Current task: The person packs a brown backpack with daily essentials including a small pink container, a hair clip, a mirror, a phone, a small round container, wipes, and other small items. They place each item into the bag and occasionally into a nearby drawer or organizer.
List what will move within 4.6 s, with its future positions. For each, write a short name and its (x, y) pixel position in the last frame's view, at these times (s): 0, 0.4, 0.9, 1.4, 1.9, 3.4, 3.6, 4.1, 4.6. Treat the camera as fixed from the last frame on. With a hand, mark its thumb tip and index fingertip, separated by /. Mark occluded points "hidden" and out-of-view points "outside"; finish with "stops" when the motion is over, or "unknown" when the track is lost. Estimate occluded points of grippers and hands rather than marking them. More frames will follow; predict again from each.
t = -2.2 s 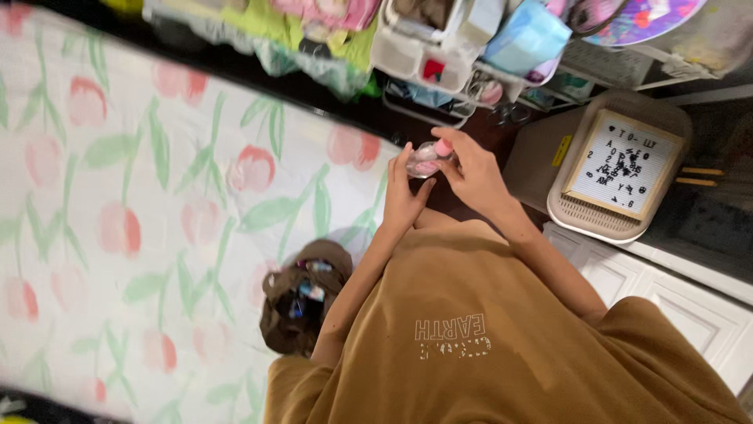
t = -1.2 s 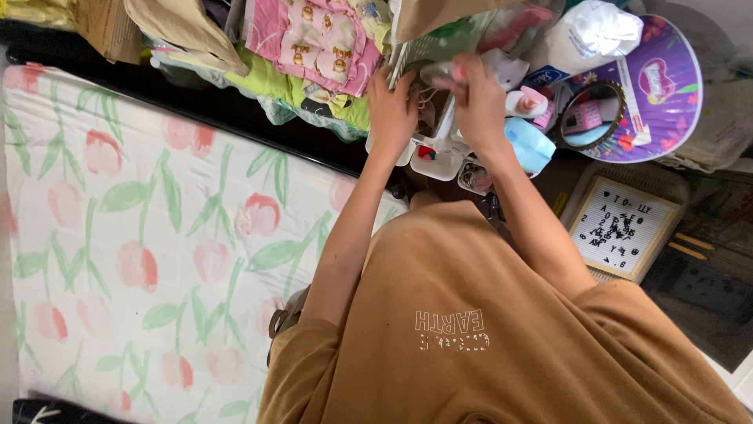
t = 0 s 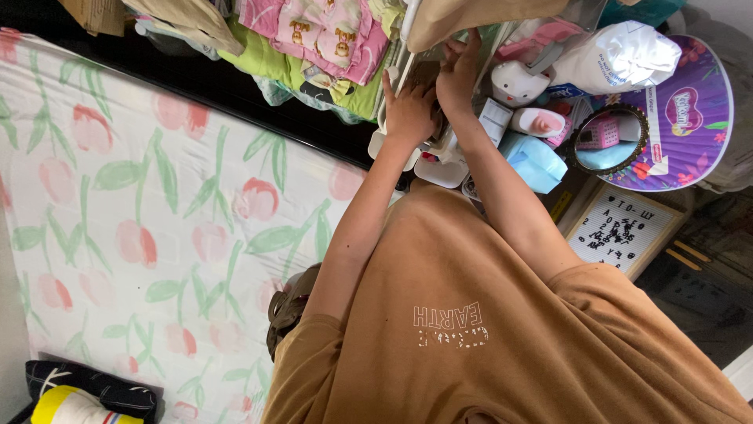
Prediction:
purple cream tube: hidden hidden hidden hidden hidden hidden hidden (303, 330) (289, 381)
left hand: (434, 108)/(435, 87) (411, 139)/(401, 105) (373, 248)/(359, 231) (341, 324)/(330, 316) (371, 372)/(356, 374) (305, 365)/(299, 357) (305, 363)/(300, 354) (308, 362)/(299, 355) (295, 382)/(287, 373)
right hand: (447, 63)/(471, 24) (447, 110)/(454, 76) (389, 229)/(379, 209) (379, 293)/(365, 283) (389, 338)/(368, 331) (315, 331)/(307, 325) (315, 320)/(312, 316) (310, 330)/(310, 327) (296, 370)/(298, 371)

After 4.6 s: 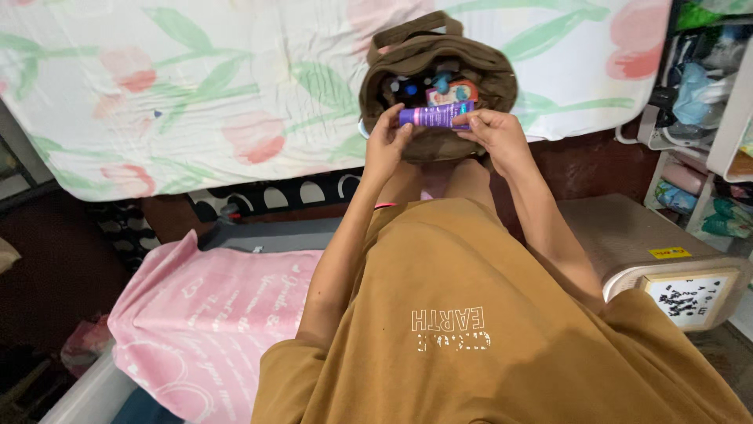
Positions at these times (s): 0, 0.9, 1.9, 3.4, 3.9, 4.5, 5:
purple cream tube: (435, 115) outside outside hidden outside stops
left hand: (410, 126)/(402, 104) (735, 201)/(731, 186) outside outside outside (744, 98)/outside (598, 164)/(602, 153)
right hand: (470, 115)/(458, 118) outside outside outside outside outside outside

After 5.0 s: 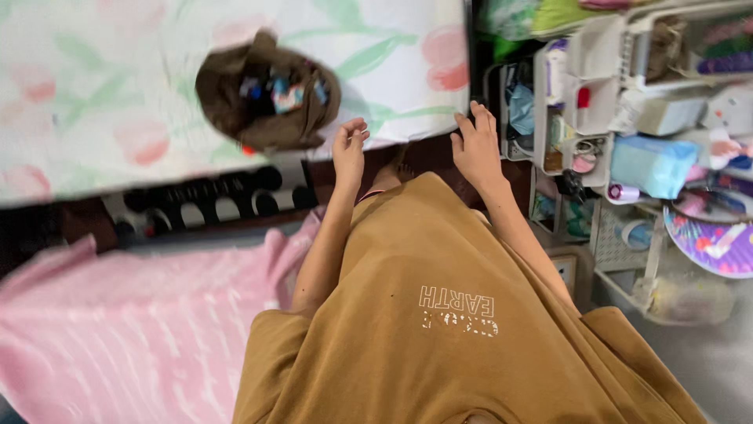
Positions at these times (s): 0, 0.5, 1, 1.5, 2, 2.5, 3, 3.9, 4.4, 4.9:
small bottle with blue cap: (254, 91) (254, 91) (254, 91) (258, 92) (252, 91) (231, 77) (381, 123) outside outside outside
left hand: (358, 131)/(362, 123) (287, 185)/(289, 177) (238, 139)/(235, 128) (258, 120)/(259, 110) (254, 118)/(250, 103) (249, 91)/(250, 87) (370, 109)/(380, 105) (663, 87)/(679, 75) (685, 52)/(688, 57) (703, 48)/(709, 56)
right hand: (455, 138)/(458, 116) (370, 160)/(365, 144) (275, 128)/(267, 110) (266, 113)/(262, 100) (258, 106)/(251, 98) (255, 100)/(246, 94) (381, 138)/(388, 126) outside outside (746, 45)/outside

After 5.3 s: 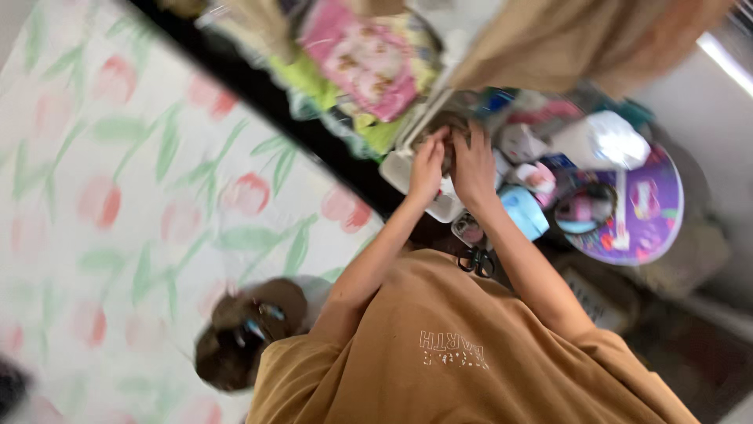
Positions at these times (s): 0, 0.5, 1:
left hand: (441, 144)/(446, 131) (333, 340)/(320, 330) outside
right hand: (457, 153)/(454, 129) (349, 308)/(332, 301) outside

